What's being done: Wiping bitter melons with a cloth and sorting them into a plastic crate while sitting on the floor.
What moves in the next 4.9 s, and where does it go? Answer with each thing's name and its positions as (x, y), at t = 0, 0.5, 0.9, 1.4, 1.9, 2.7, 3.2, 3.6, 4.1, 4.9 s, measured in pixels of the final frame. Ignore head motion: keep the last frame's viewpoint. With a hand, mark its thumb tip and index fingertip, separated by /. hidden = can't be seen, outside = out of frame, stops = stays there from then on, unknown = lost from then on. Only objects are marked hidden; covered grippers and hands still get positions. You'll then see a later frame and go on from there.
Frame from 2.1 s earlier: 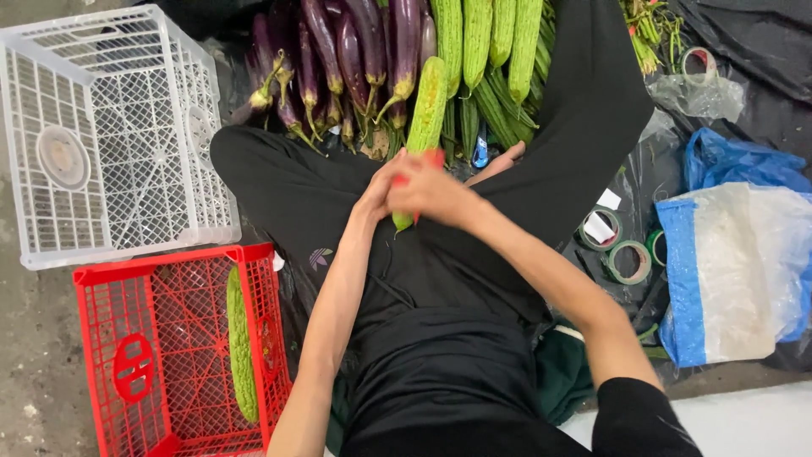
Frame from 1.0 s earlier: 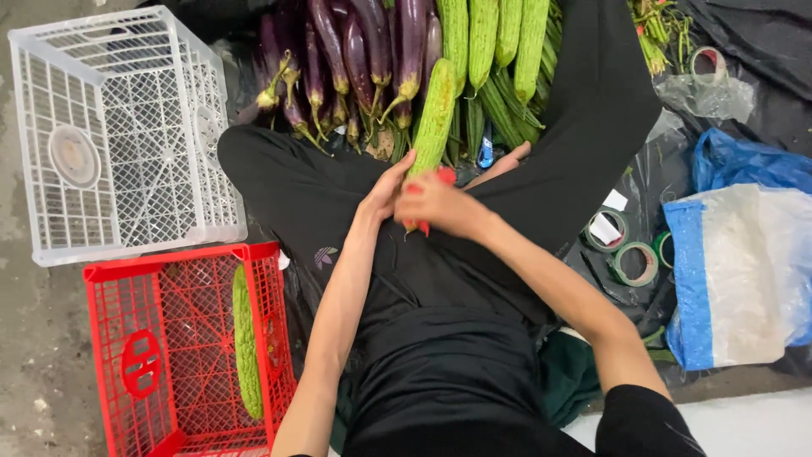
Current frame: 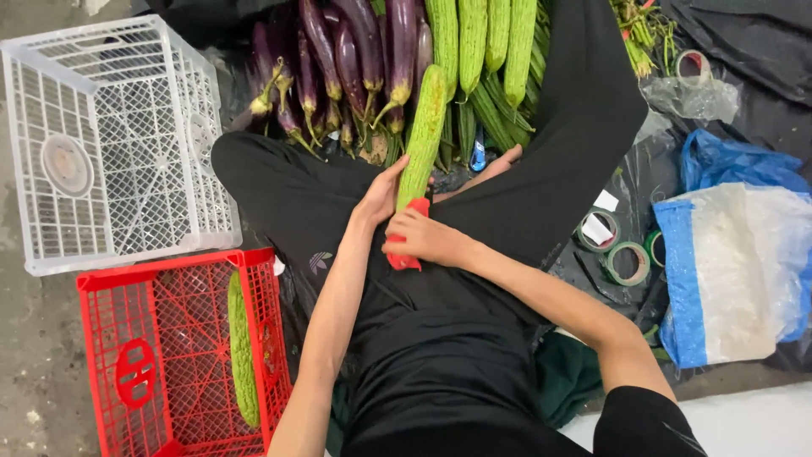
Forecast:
red cloth: (406, 241) (395, 238) (411, 190) (414, 186) (418, 174) (410, 203) (449, 162) (421, 192) (418, 196) (399, 240)
right hand: (389, 258)/(386, 246) (378, 251)/(372, 237) (393, 186)/(398, 182) (397, 174)/(400, 171) (407, 173)/(403, 162) (413, 202)/(394, 189) (428, 164)/(442, 143) (424, 198)/(418, 181) (416, 202)/(415, 189) (393, 236)/(392, 229)

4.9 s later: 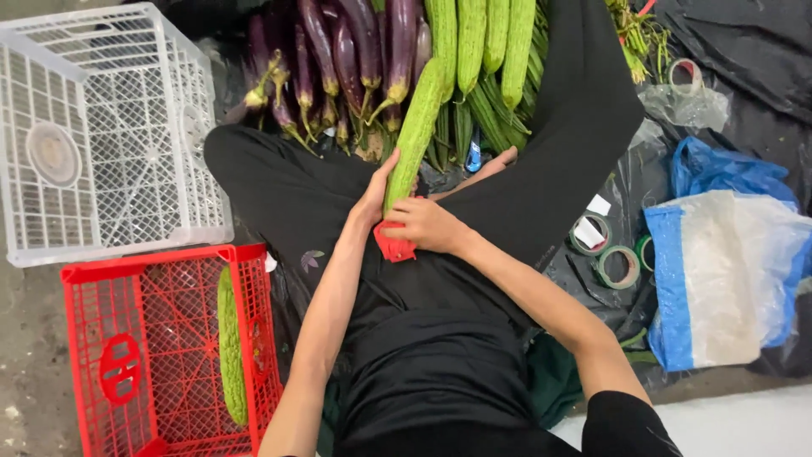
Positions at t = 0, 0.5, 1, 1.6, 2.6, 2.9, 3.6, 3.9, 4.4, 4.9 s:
red cloth: (395, 240) (412, 205) (408, 204) (399, 238) (404, 229) (408, 220) (412, 179) (414, 182) (413, 202) (423, 170)
left hand: (396, 150)/(415, 172) (400, 151)/(418, 165) (401, 150)/(414, 163) (399, 157)/(408, 170) (403, 163)/(415, 176) (405, 158)/(418, 174) (391, 166)/(409, 174) (390, 159)/(405, 165) (388, 152)/(404, 157) (395, 151)/(414, 156)
right hand: (388, 236)/(387, 229) (407, 202)/(404, 190) (401, 192)/(402, 186) (392, 235)/(388, 224) (415, 229)/(393, 209) (397, 228)/(395, 202) (407, 187)/(403, 154) (415, 193)/(408, 161) (414, 207)/(401, 185) (419, 178)/(409, 153)

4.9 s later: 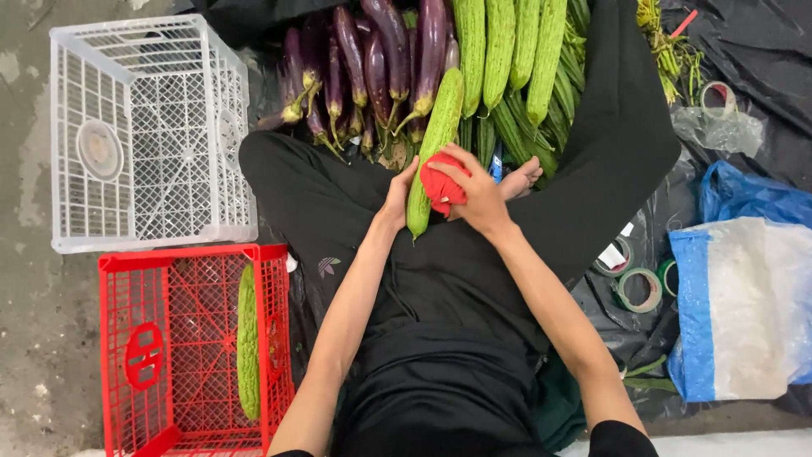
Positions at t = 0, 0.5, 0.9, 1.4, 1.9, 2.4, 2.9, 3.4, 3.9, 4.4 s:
red cloth: (443, 182) (430, 214) (431, 202) (439, 193) (427, 206) (439, 202) (429, 223) (421, 227) (422, 234) (424, 234)
right hand: (438, 189)/(430, 164) (424, 231)/(420, 199) (429, 219)/(410, 201) (433, 203)/(424, 186) (412, 233)/(408, 217) (427, 218)/(417, 193) (421, 241)/(418, 210) (411, 241)/(406, 215) (415, 249)/(409, 226) (419, 248)/(412, 227)

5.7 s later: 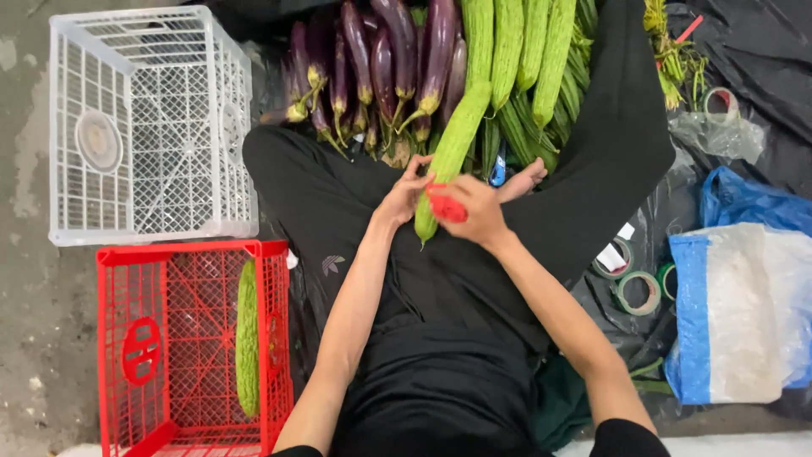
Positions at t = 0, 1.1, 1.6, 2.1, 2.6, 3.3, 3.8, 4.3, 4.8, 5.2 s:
large light green bitter melon: (448, 159) (458, 188) (431, 176) (430, 182) (442, 197) (406, 202) (223, 300) (224, 320) (253, 321) (248, 320)
red cloth: (447, 204) (509, 140) (420, 226) (434, 167) (453, 138) (481, 139) (464, 160) (461, 171) (460, 172) (468, 173)
left hand: (430, 172)/(429, 161) (445, 188)/(456, 194) (403, 154)/(445, 166) (415, 163)/(439, 180) (429, 168)/(453, 197) (424, 219)/(412, 180) (257, 321)/(221, 272) (241, 331)/(213, 299) (266, 306)/(241, 300) (344, 215)/(343, 190)
right hand: (431, 213)/(434, 192) (495, 124)/(502, 119) (411, 232)/(406, 223) (407, 191)/(401, 169) (451, 135)/(443, 129) (485, 119)/(483, 114) (464, 137)/(464, 133) (463, 153)/(460, 147) (461, 155)/(455, 148) (460, 173)/(459, 157)

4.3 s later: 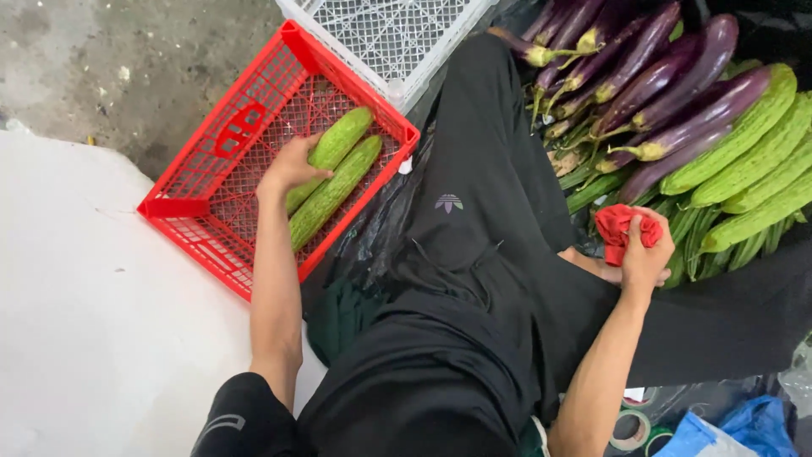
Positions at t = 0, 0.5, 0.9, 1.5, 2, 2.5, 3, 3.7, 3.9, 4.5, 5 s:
large light green bitter melon: (320, 159) (332, 178) (353, 180) stops
red cloth: (624, 231) (617, 230) (615, 235) (615, 246) (615, 246) (615, 246) (615, 246) (597, 232) (611, 224) (636, 240) (651, 247)
slender light green bitter melon: (765, 212) (765, 212) (765, 212) (765, 212) (768, 221) (781, 262) (682, 319) (569, 232) (569, 238) (572, 251) (580, 256)
left hand: (324, 180)/(325, 134) (352, 178)/(334, 153) (552, 187)/(572, 166) (574, 212)/(570, 210) (576, 210)/(571, 211) (575, 211)/(571, 211) (597, 217)/(585, 196) (591, 249)/(586, 241) (588, 254)/(584, 250) (587, 279)/(587, 273) (580, 285)/(582, 280)
right hand: (635, 218)/(636, 211) (625, 216)/(627, 207) (602, 227)/(614, 215) (705, 239)/(705, 236) (698, 245)/(719, 255) (780, 287)/(778, 287) outside/(756, 356) (584, 228)/(606, 226) (607, 228)/(620, 223) (619, 222)/(607, 219) (625, 225)/(634, 227)

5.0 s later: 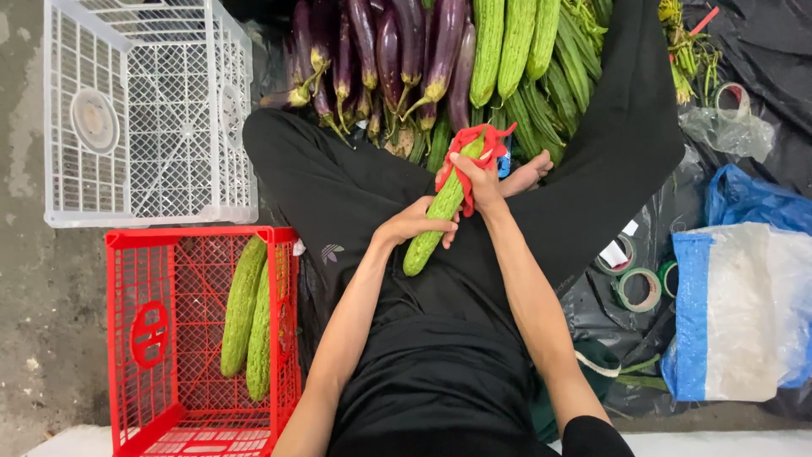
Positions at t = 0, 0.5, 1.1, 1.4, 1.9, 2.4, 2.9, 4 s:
red cloth: (477, 157) (458, 164) (471, 163) (469, 163) (484, 154) (476, 158) (481, 161) (475, 145)
left hand: (457, 229)/(457, 223) (451, 225)/(446, 219) (451, 223)/(456, 213) (452, 223)/(455, 212) (452, 223)/(452, 216) (449, 220)/(449, 211) (449, 222)/(450, 211) (452, 212)/(449, 204)
right hand: (446, 158)/(457, 153) (431, 166)/(435, 157) (446, 161)/(450, 155) (489, 137)/(458, 131) (530, 135)/(493, 118) (517, 133)/(468, 117) (498, 135)/(479, 117) (468, 129)/(462, 131)

